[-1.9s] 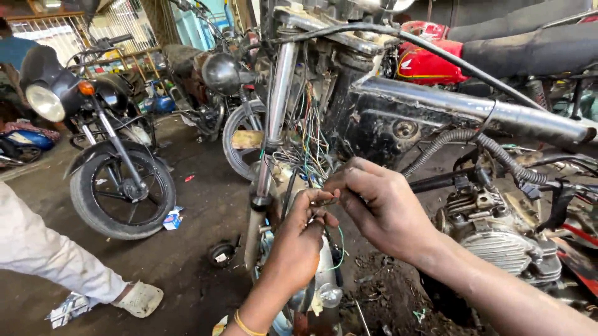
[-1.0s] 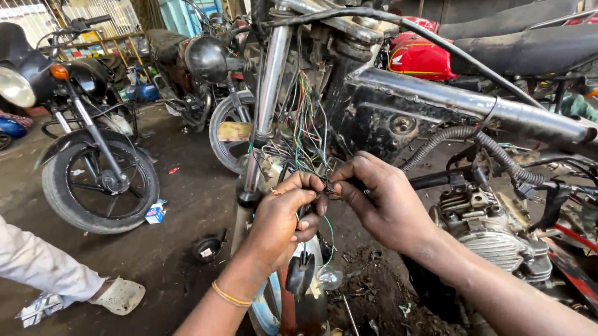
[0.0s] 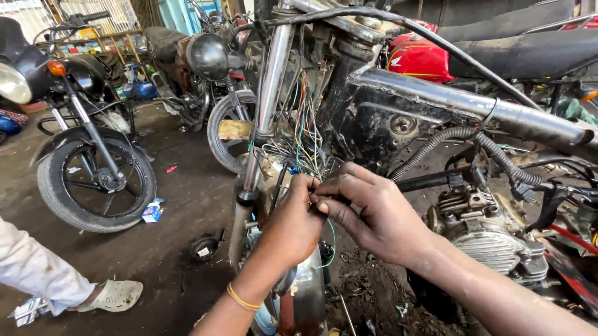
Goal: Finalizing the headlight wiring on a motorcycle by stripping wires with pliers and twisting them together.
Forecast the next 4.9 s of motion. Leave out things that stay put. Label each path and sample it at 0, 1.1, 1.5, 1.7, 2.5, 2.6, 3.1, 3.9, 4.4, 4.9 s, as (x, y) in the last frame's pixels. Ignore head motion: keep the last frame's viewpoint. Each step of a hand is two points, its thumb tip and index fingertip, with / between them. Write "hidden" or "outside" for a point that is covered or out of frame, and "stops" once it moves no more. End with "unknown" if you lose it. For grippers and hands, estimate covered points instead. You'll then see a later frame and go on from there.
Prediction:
black headlight bulb socket with bulb and leads: (286, 279) (307, 270) (312, 263) (311, 260) (313, 265) (316, 265) (314, 267) (321, 256) stops
left hand: (324, 205)/(320, 195) (344, 197)/(350, 176) (341, 182)/(347, 167) (336, 183)/(340, 166) (336, 179)/(341, 180) (332, 181)/(338, 181) (336, 182)/(337, 186) (337, 178)/(339, 176) stops
right hand: (324, 206)/(316, 195) (340, 183)/(338, 187) (347, 180)/(339, 179) (344, 183)/(336, 177) (347, 177)/(351, 174) (348, 179)/(347, 176) (350, 186)/(346, 187) (349, 182)/(343, 194) (349, 184)/(350, 188) (349, 186)/(352, 185)

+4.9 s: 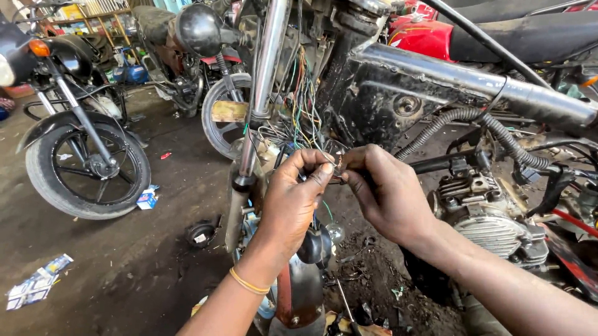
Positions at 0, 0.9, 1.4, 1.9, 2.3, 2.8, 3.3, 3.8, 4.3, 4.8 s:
black headlight bulb socket with bulb and leads: (317, 245) (315, 246) (319, 255) (321, 254) (342, 237) (341, 245) (346, 238) (350, 238) (342, 249) (316, 245)
bundle of multicolored harness wires: (304, 123) (303, 124) (305, 124) (306, 127) (310, 133) (310, 134) (308, 134) (307, 134) (308, 134) (301, 131)
left hand: (331, 166)/(331, 163) (330, 167)/(331, 163) (336, 170)/(334, 167) (337, 175)/(339, 173) (310, 194)/(319, 182) (292, 194)/(294, 184) (287, 200)/(289, 189) (292, 198)/(287, 185) (288, 186)/(287, 183) (308, 190)/(311, 189)
right hand: (346, 172)/(348, 171) (339, 170)/(342, 172) (343, 171)/(345, 178) (343, 166)/(340, 188) (350, 166)/(355, 189) (345, 169)/(350, 190) (345, 169)/(349, 191) (343, 169)/(348, 192) (347, 166)/(351, 189) (322, 201)/(313, 185)

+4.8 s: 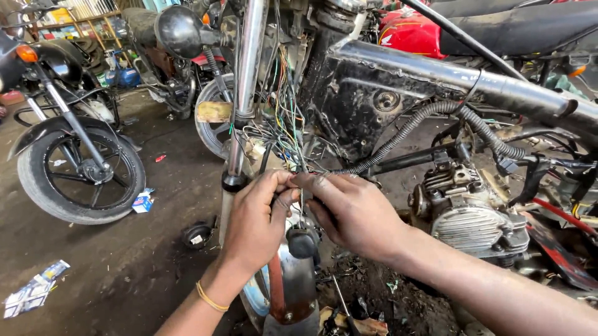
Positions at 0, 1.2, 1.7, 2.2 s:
black headlight bulb socket with bulb and leads: (303, 241) (303, 245) (312, 244) (316, 238)
left hand: (294, 187)/(297, 186) (293, 181)/(290, 166) (301, 185)/(302, 185) (308, 193)/(308, 193)
right hand: (308, 197)/(298, 182) (324, 188)/(330, 192) (323, 191)/(325, 194) (321, 193)/(323, 190)

